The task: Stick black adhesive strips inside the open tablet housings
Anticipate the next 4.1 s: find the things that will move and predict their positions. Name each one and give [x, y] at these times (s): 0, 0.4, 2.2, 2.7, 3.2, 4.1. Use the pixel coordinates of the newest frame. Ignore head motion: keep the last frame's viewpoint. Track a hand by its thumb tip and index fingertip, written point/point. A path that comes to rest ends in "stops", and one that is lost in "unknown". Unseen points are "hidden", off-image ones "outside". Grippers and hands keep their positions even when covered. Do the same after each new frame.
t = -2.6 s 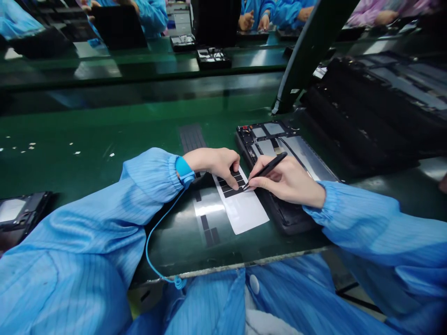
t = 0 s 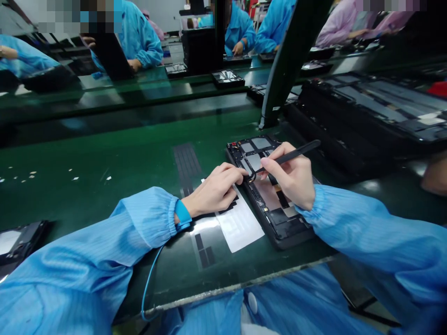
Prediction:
black tweezers: [288, 156] [288, 156] [201, 146] [250, 150] [252, 146] [254, 144]
left hand: [227, 187]/[240, 189] [231, 190]/[240, 194] [187, 180]/[188, 169] [233, 194]/[231, 193] [236, 201]/[238, 203] [238, 205]/[246, 206]
right hand: [262, 161]/[272, 166] [261, 160]/[272, 166] [189, 151]/[195, 157] [240, 161]/[250, 166] [241, 152]/[249, 158] [246, 148]/[251, 153]

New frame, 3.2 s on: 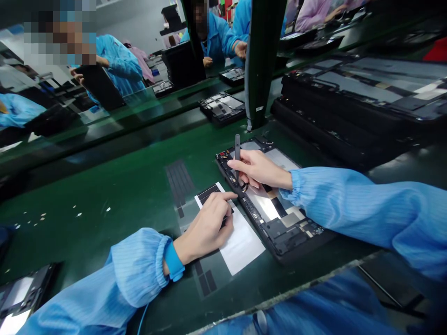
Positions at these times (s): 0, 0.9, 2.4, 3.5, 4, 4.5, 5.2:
black tweezers: [237, 156] [239, 153] [251, 153] [204, 119] [248, 127] [364, 148] [250, 200]
open black tablet housing: [272, 198] [272, 198] [138, 133] [120, 152] [66, 179] stops
open black tablet housing: [222, 108] [222, 108] [222, 108] [180, 127] [202, 126] [278, 175] [270, 199]
left hand: [229, 217]/[230, 221] [232, 221]/[241, 221] [120, 132]/[124, 132] [167, 138]/[167, 139] [171, 126]/[175, 123] [223, 219]/[227, 222] [229, 219]/[219, 203]
right hand: [227, 164]/[236, 168] [231, 159]/[237, 163] [247, 158]/[255, 162] [199, 123]/[200, 125] unknown

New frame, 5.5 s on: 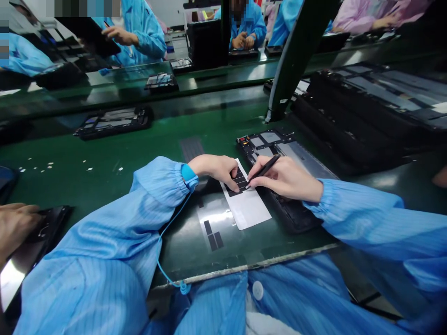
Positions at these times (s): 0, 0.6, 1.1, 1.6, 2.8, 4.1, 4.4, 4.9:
black tweezers: [263, 169] [303, 152] [293, 153] [294, 154] [203, 145] [264, 138] [265, 138] [268, 136]
left hand: [239, 194]/[232, 180] [249, 181]/[248, 174] [248, 186]/[258, 179] [244, 187]/[259, 181] [194, 169]/[194, 159] [250, 191]/[252, 187] [248, 191]/[254, 193] [247, 192]/[257, 192]
right hand: [249, 183]/[252, 180] [276, 153]/[289, 162] [270, 157]/[283, 166] [271, 157]/[285, 166] [193, 152]/[197, 154] [255, 144]/[260, 150] [256, 143]/[261, 150] [258, 140]/[263, 146]

